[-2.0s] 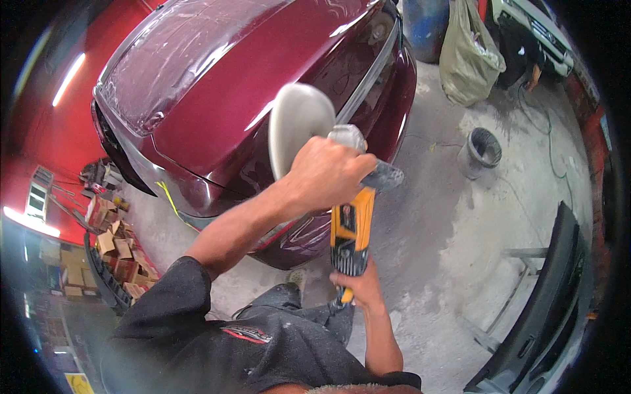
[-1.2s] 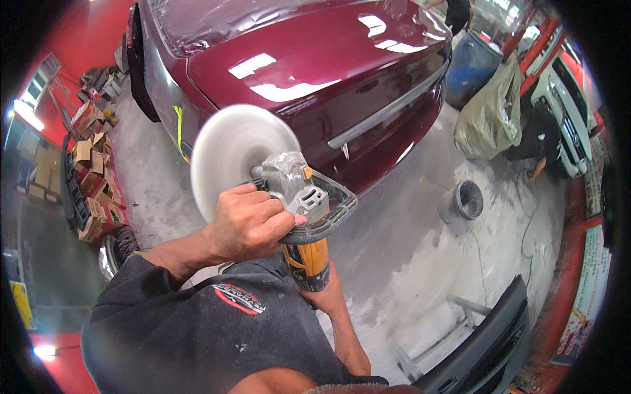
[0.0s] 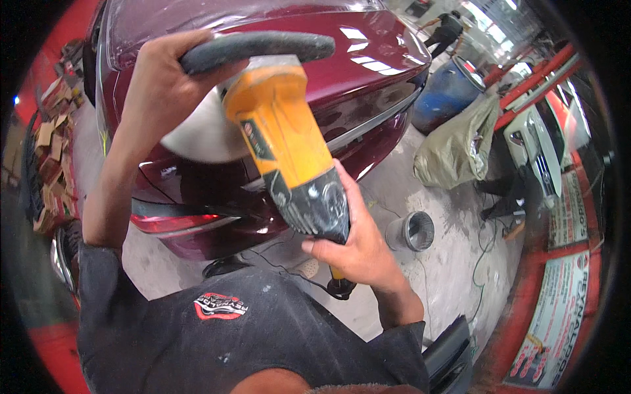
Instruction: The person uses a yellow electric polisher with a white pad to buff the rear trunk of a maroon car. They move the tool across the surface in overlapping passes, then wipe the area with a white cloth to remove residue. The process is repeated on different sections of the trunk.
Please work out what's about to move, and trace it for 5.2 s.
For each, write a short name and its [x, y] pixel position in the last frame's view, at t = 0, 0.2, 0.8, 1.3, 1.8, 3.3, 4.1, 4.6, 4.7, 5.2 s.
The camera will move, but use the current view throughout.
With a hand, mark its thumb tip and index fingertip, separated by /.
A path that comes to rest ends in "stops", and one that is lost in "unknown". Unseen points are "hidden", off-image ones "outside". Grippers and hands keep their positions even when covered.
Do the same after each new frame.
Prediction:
yellow electric polisher with white pad: [281, 138] [359, 113] [415, 93] [230, 114] [276, 98] [280, 35] [396, 36] [417, 28] [418, 28] [414, 35]
left hand: [240, 66]/[234, 52] [334, 39]/[321, 31] [404, 32]/[398, 30] [148, 60]/[138, 82] [194, 33]/[180, 37] outside outside outside outside [401, 3]/outside
right hand: [309, 244]/[337, 163] [376, 202]/[388, 140] [421, 150]/[424, 112] [286, 185]/[284, 114] [334, 166]/[322, 104] [333, 80]/[305, 46] [423, 72]/[403, 48] [438, 55]/[428, 45] [437, 53]/[430, 45] [435, 65]/[420, 44]

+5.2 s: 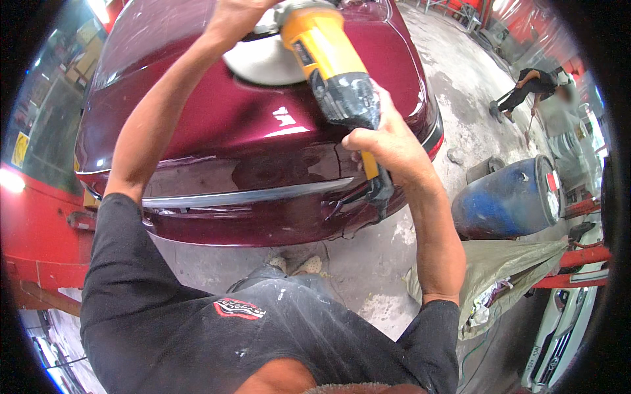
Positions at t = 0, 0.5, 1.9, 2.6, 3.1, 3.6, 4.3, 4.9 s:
yellow electric polisher with white pad: [323, 57] [246, 89] [173, 159] [428, 69] [445, 62] [468, 101] [460, 45] [444, 47]
left hand: outside [167, 38]/[155, 62] [80, 148]/[84, 169] [397, 3]/[371, 4] [418, 4]/[397, 12] [457, 64]/[427, 63] [452, 19]/[434, 14] [433, 18]/[417, 20]
right hand: [351, 138]/[362, 82] [317, 167]/[302, 100] [277, 205]/[238, 135] [461, 128]/[435, 81] [474, 118]/[450, 76] [495, 143]/[461, 102] [482, 82]/[456, 53] [470, 81]/[440, 53]

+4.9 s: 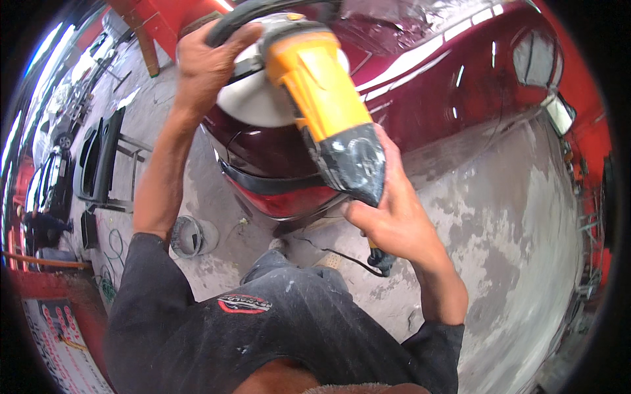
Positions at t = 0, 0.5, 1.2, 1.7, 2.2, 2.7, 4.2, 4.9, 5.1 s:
yellow electric polisher with white pad: [315, 94] [319, 91] [295, 102] [309, 66] [260, 111] [265, 112] [262, 91] [222, 37] [210, 47]
left hand: [261, 29]/[258, 32] [265, 22]/[261, 23] [227, 44]/[219, 52] [283, 9]/[275, 10] [207, 72]/[201, 70] [219, 55]/[213, 49] [241, 29]/[227, 29] outside [194, 5]/outside
right hand: [358, 205]/[374, 131] [356, 194]/[375, 124] [341, 201]/[361, 129] [350, 169]/[366, 105] [321, 210]/[328, 135] [319, 215]/[334, 141] [291, 204]/[319, 140] [220, 102]/[258, 66] [211, 117]/[249, 75]

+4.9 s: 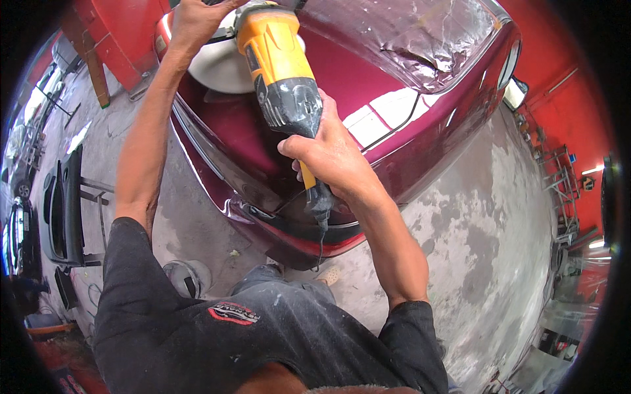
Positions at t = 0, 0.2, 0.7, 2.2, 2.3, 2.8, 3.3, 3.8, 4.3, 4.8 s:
yellow electric polisher with white pad: [274, 59] [264, 71] [343, 161] [375, 374] [375, 374] [369, 365] [368, 364] [368, 356] [342, 344] [294, 336]
white cloth: hidden hidden outside outside outside outside outside outside outside [440, 342]
left hand: outside [234, 6]/outside [238, 63]/[242, 44] [371, 372]/[368, 363] [370, 373]/[368, 363] [361, 365]/[358, 355] [361, 362]/[360, 352] [357, 365]/[357, 352] [350, 360]/[343, 348] [306, 344]/[298, 329]
right hand: [289, 149]/[313, 100] [283, 170]/[308, 112] [345, 275]/[394, 216] outside outside outside outside outside [480, 356]/[477, 344] [475, 312]/[465, 301]

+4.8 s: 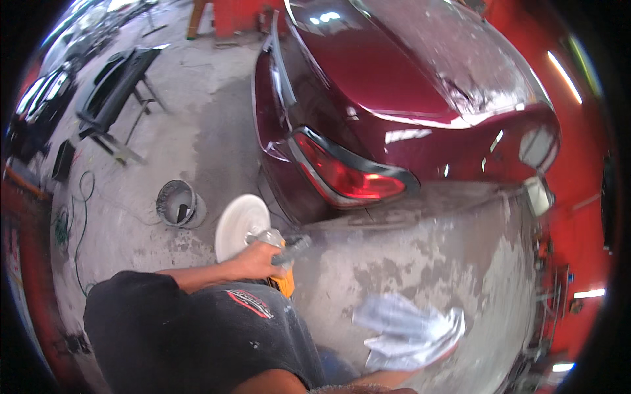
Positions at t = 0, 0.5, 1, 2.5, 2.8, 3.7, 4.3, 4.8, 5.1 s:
yellow electric polisher with white pad: [274, 261] [256, 217] [250, 204] [261, 205] [261, 205] [264, 207] [266, 208] [240, 204] [229, 192]
white cloth: [412, 332] [442, 215] [419, 138] [446, 150] [463, 166] [446, 156] [447, 150] [444, 145] [457, 144]
left hand: [282, 273]/[280, 259] [254, 222]/[250, 215] [242, 207]/[240, 202] [249, 211]/[245, 210] [249, 210]/[246, 209] [252, 210]/[248, 209] [257, 212]/[254, 210] [248, 211]/[237, 211] [237, 198]/[227, 199]
right hand: [453, 313]/[445, 302] [488, 184]/[485, 185] [407, 119]/[414, 109] [448, 122]/[452, 114] [479, 129]/[483, 130] [456, 117]/[457, 112] [453, 114]/[446, 104] [445, 105]/[439, 98] [477, 109]/[476, 100]

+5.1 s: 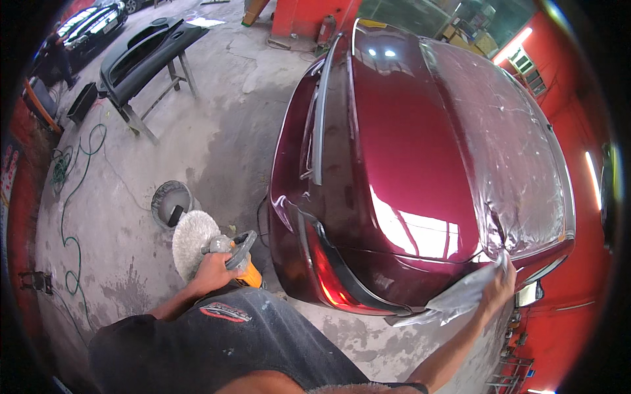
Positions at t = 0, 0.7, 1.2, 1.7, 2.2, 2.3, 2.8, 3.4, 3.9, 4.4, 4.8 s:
yellow electric polisher with white pad: [237, 261] [175, 179] [181, 160] [218, 108] [244, 70] [248, 64] [262, 48] [298, 39] [322, 39] stops
white cloth: [466, 291] [330, 242] [270, 173] [268, 126] [281, 98] [281, 92] [363, 37] [383, 45] [387, 36] stops
left hand: [243, 273]/[233, 265] [180, 188]/[176, 183] [187, 164]/[182, 163] [218, 112]/[212, 113] [242, 73]/[239, 73] [247, 66]/[246, 66] [262, 48]/[262, 48] [296, 36]/[296, 37] [319, 37]/[319, 38] stops
right hand: [502, 267]/[507, 255] [437, 191]/[434, 180] [298, 147]/[289, 147] [276, 116]/[270, 120] [285, 91]/[287, 93] [289, 84]/[292, 87] [398, 11]/[410, 15] [396, 35]/[403, 36] [409, 41]/[417, 44] [418, 44]/[423, 47] [421, 45]/[427, 49]

